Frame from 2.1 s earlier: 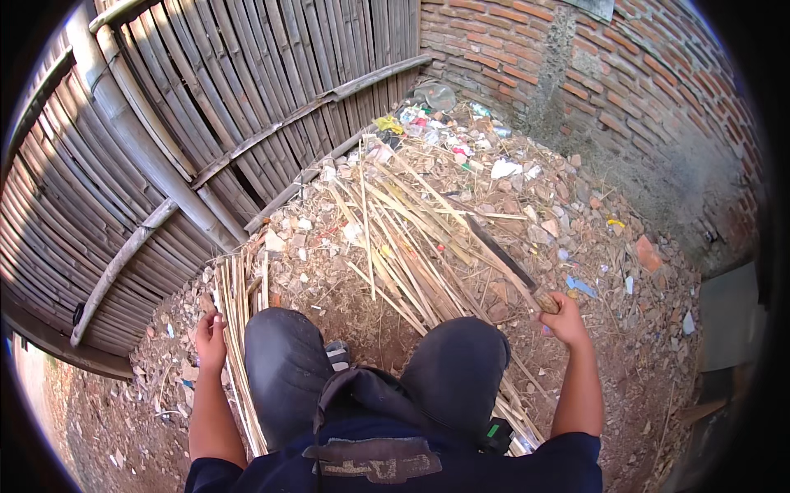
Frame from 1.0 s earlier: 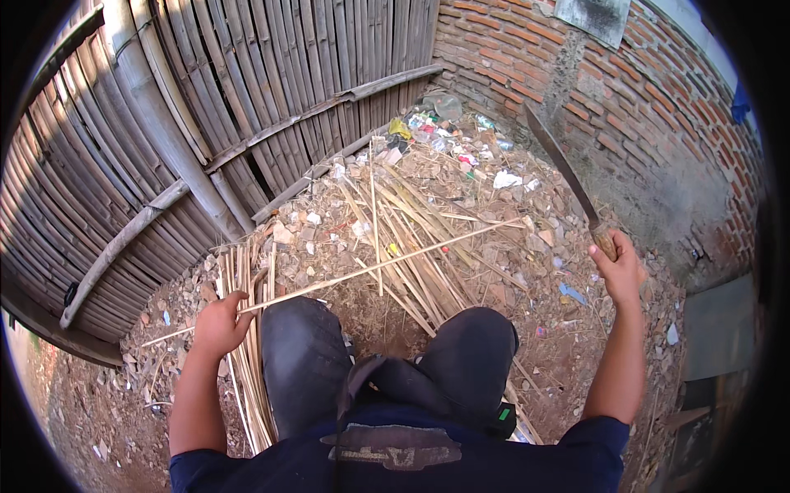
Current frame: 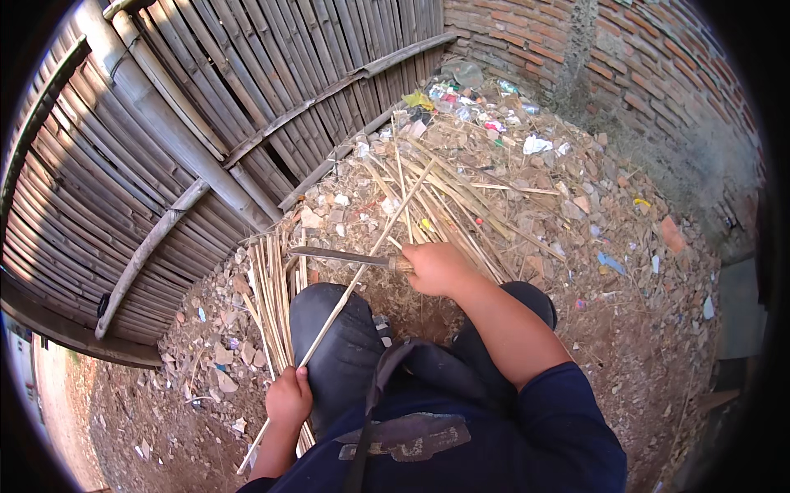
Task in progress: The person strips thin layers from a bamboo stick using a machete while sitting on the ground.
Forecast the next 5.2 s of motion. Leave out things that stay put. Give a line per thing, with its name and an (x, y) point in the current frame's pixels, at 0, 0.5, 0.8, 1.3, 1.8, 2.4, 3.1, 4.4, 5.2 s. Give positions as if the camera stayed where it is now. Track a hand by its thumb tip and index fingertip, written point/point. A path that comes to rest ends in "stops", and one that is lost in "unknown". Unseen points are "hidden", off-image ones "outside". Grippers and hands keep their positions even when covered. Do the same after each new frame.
machete with wooden handle: (355, 258) (356, 250) (340, 273) (332, 296) (334, 293) (368, 222) (326, 292) (327, 281) (340, 251)
right hand: (410, 279)/(413, 263) (409, 272)/(410, 258) (401, 284)/(398, 272) (397, 297)/(394, 285) (394, 299)/(395, 285) (407, 260)/(413, 250) (391, 302)/(388, 291) (392, 290)/(389, 279) (395, 283)/(394, 271)

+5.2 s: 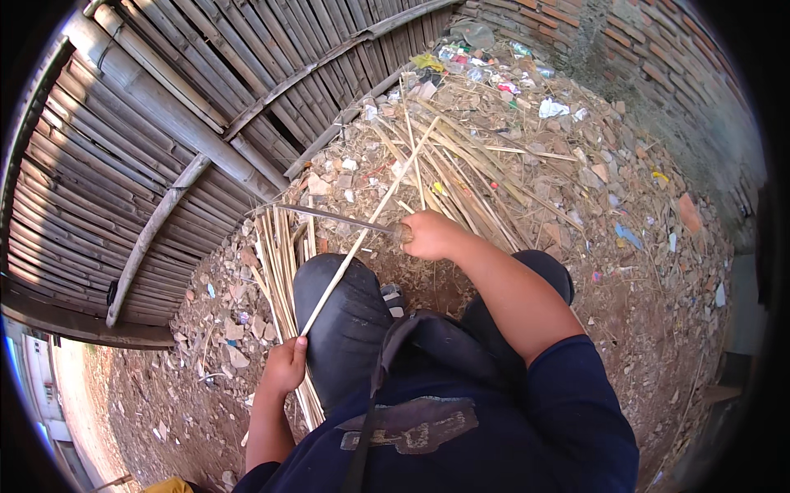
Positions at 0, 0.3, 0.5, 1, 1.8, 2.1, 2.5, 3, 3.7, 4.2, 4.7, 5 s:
machete with wooden handle: (346, 219) (342, 247) (330, 263) (389, 182) (378, 178) (348, 226) (341, 245) (340, 237) (337, 252) (354, 219) (330, 252) (361, 212)
right hand: (405, 251)/(404, 239) (405, 261)/(400, 250) (401, 259)/(397, 248) (430, 222)/(428, 211) (426, 223)/(424, 212) (413, 245)/(411, 236) (414, 248)/(410, 234) (405, 259)/(399, 246) (410, 259)/(403, 245) (416, 243)/(407, 232) (406, 256)/(398, 244) (421, 239)/(416, 229)

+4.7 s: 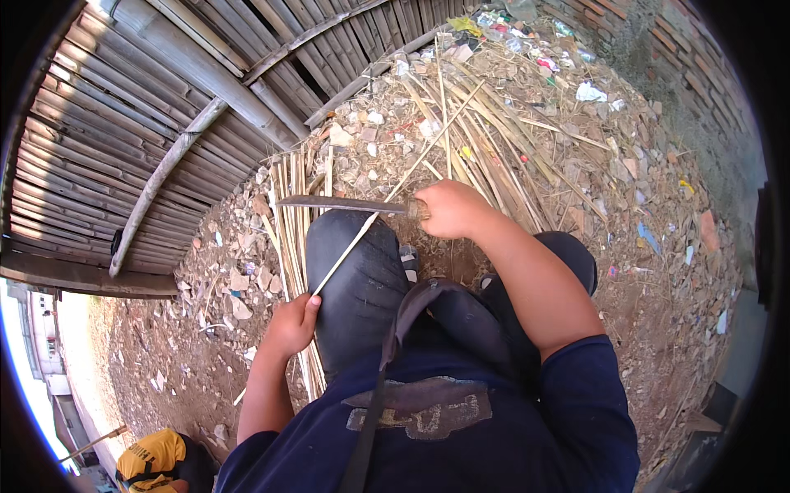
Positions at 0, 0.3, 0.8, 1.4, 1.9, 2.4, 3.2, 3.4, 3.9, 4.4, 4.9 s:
machete with wooden handle: (354, 205) (393, 167) (361, 202) (372, 194) (374, 177) (365, 190) (374, 172) (378, 167) (367, 190) (448, 140) (408, 147)
left hand: (318, 296)/(312, 311) (319, 297)/(311, 308) (318, 296)/(310, 310) (318, 294)/(311, 309) (320, 295)/(311, 309) (319, 290)/(316, 306) (316, 287)/(316, 308) (315, 287)/(314, 308) (315, 284)/(313, 310) (316, 276)/(313, 300) (327, 285)/(325, 299)
right hand: (435, 219)/(427, 205) (453, 204)/(448, 193) (443, 213)/(437, 201) (441, 218)/(435, 202) (440, 213)/(436, 196) (438, 210)/(438, 197) (442, 209)/(438, 195) (438, 207)/(437, 191) (441, 210)/(436, 195) (464, 183)/(467, 175) (459, 193)/(470, 178)

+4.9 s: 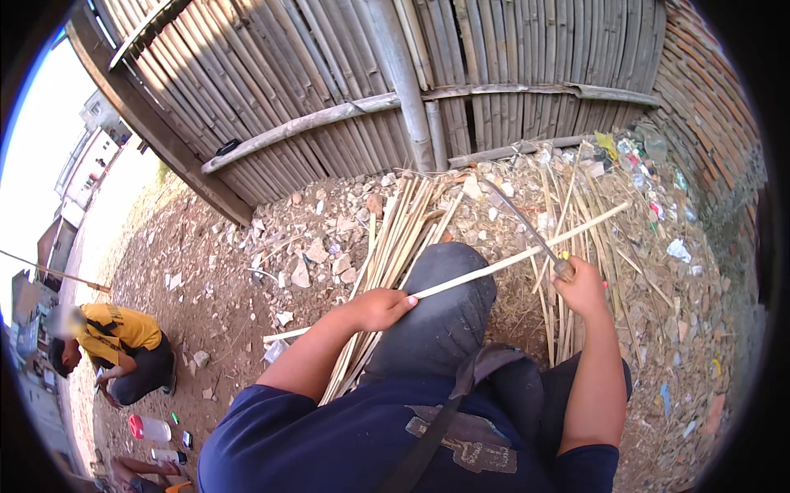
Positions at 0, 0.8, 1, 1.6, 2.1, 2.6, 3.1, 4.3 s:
machete with wooden handle: (528, 227) (538, 252) (524, 244) (508, 239) (491, 247) (514, 236) (484, 243) (480, 248)
long thin bamboo strip: (451, 283) (424, 301) (444, 300) (460, 282) (456, 287) (454, 285) (457, 279) (460, 279)
right hand: (550, 281)/(562, 273) (551, 290)/(562, 283) (554, 298)/(564, 290) (547, 295)/(550, 279) (537, 294)/(539, 277) (538, 288)/(540, 276) (535, 288)/(538, 273) (531, 288)/(534, 279)

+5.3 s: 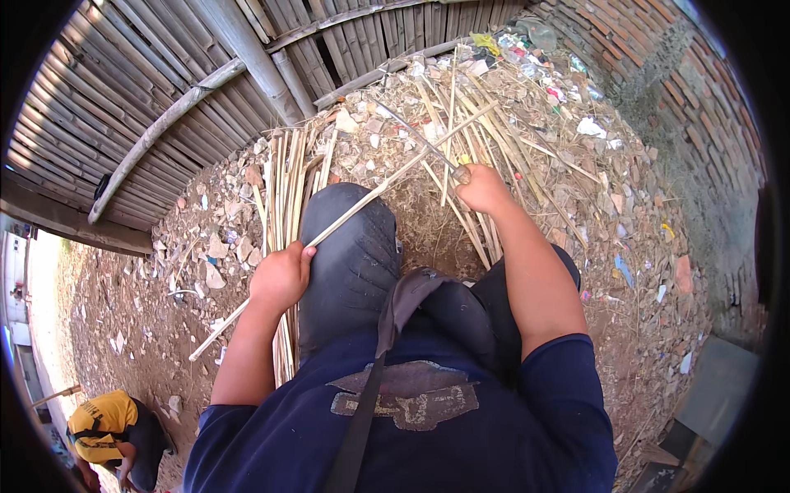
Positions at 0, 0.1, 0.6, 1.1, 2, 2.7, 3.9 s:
machete with wooden handle: (423, 141) (387, 154) (388, 152) (427, 137) (414, 140) (383, 162) (357, 182)
long thin bamboo strip: (342, 219) (338, 223) (344, 216) (347, 223) (350, 216) (352, 209) (356, 201)
right hand: (455, 191)/(454, 181) (442, 199)/(442, 187) (445, 195)/(443, 185) (463, 189)/(464, 182) (456, 190)/(456, 179) (443, 204)/(433, 191) (426, 211)/(420, 195)

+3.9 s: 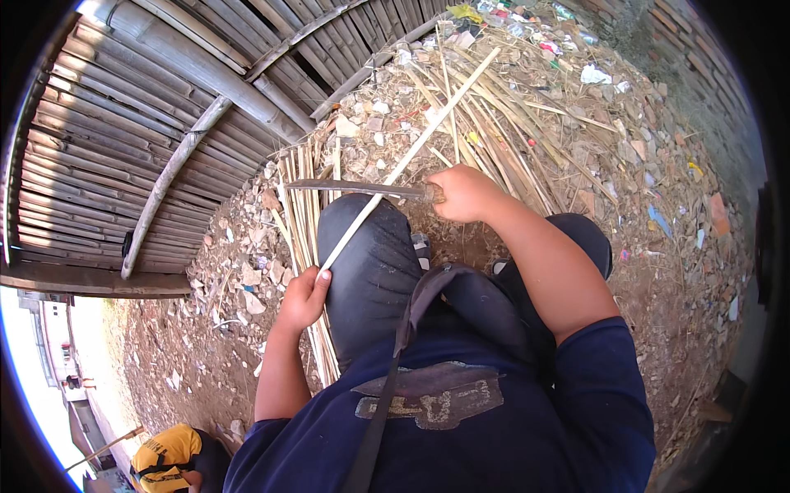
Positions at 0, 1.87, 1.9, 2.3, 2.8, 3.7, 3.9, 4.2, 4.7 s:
machete with wooden handle: (365, 189) (432, 144) (432, 142) (443, 138) (388, 148) (406, 128) (375, 180) (372, 161) (464, 131)
long thin bamboo strip: (369, 207) (362, 236) (362, 235) (366, 228) (368, 220) (365, 225) (371, 224) (366, 225) (360, 232)
left hand: (326, 271)/(321, 288) (332, 279)/(321, 289) (332, 279)/(321, 290) (333, 276)/(325, 290) (335, 278)/(326, 291) (333, 275)/(324, 286) (328, 284)/(320, 293) (324, 289)/(315, 298) (324, 283)/(316, 290)
right hand: (440, 204)/(433, 189) (461, 180)/(460, 169) (461, 180)/(460, 168) (460, 176)/(459, 166) (450, 187)/(445, 175) (460, 176)/(460, 168) (457, 194)/(455, 182) (454, 192)/(453, 180) (479, 179)/(477, 173)

